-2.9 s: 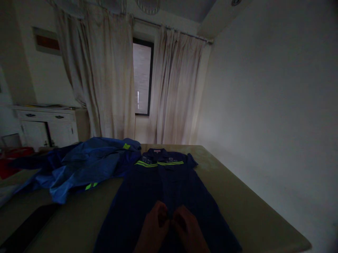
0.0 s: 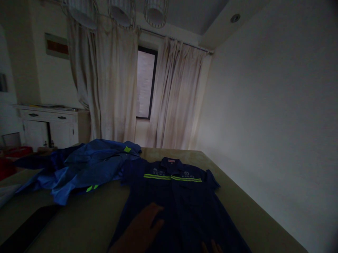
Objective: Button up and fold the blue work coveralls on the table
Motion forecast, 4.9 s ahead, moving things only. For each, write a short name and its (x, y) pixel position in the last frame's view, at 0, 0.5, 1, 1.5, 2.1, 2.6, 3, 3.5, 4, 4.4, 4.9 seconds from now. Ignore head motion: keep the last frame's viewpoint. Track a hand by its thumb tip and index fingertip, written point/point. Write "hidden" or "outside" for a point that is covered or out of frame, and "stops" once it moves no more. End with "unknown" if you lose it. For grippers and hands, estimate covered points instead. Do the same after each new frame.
left hand: (159, 221)/(162, 207) (142, 215)/(137, 204) (144, 171)/(141, 171) (147, 172)/(148, 170) (146, 170)/(148, 170) (147, 171)/(148, 171) (146, 171)/(148, 170) (146, 170)/(147, 170) (137, 179)/(140, 180) unknown

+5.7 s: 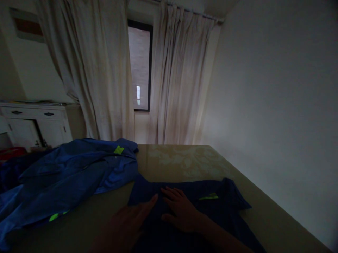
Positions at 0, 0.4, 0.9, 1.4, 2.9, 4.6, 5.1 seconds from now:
dark navy work shirt with reflective stripe: (185, 223) (183, 227) (183, 237) (190, 233) (178, 232) (157, 229) (159, 237)
left hand: (135, 226)/(153, 197) (132, 247)/(142, 236) (143, 233)/(146, 204) (175, 197)/(171, 183) (224, 237)/(218, 223) unknown
right hand: (161, 219)/(157, 199) (167, 204)/(159, 198) (180, 190)/(179, 180) (230, 190)/(233, 191) (205, 196)/(203, 189) (205, 227)/(201, 205) unknown

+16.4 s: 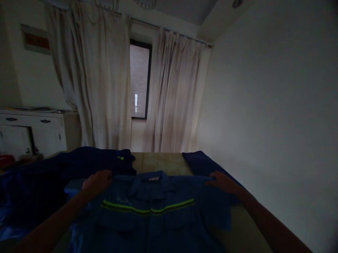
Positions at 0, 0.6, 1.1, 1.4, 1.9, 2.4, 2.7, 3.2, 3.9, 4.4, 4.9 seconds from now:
light blue work shirt with reflective stripe: (151, 232) (151, 224) (151, 217) (152, 216) (154, 224) (153, 224) (153, 226) (154, 226) (154, 224) (153, 232) (152, 230)
left hand: (109, 179)/(110, 181) (137, 203)/(134, 192) (142, 195)/(140, 183) (145, 192)/(148, 187) (151, 198)/(155, 192) (152, 198)/(153, 198) (153, 196)/(152, 197) (154, 199)/(153, 199) (150, 196)/(152, 192) (154, 211)/(154, 219) (155, 217)/(151, 224)
right hand: (206, 179)/(208, 177) (163, 213)/(164, 195) (154, 209)/(155, 190) (154, 202)/(156, 187) (156, 203)/(155, 205) (156, 203)/(154, 204) (158, 200)/(157, 204) (157, 201)/(157, 206) (163, 196)/(161, 199) (158, 217)/(158, 216) (158, 243)/(156, 237)

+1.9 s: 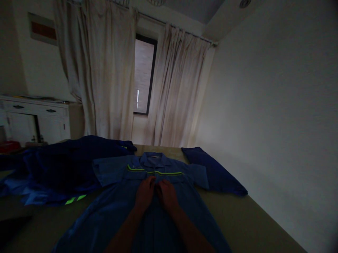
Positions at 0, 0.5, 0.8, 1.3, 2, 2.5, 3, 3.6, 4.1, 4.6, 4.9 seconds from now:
left hand: (153, 183)/(156, 179) (153, 182)/(154, 183) (154, 181)/(153, 182) (156, 183)/(154, 183) (151, 181)/(153, 178) (155, 192)/(155, 199) (156, 197)/(152, 203) (157, 196)/(152, 204) (158, 200)/(158, 202) (163, 211)/(155, 223) (164, 221)/(158, 223)
right hand: (157, 187)/(155, 189) (157, 187)/(155, 188) (159, 184)/(158, 188) (158, 186)/(158, 189) (163, 182)/(161, 184) (159, 197)/(159, 196) (158, 217)/(157, 212) (158, 210)/(157, 209) (160, 207)/(161, 207) (161, 241)/(162, 234) outside

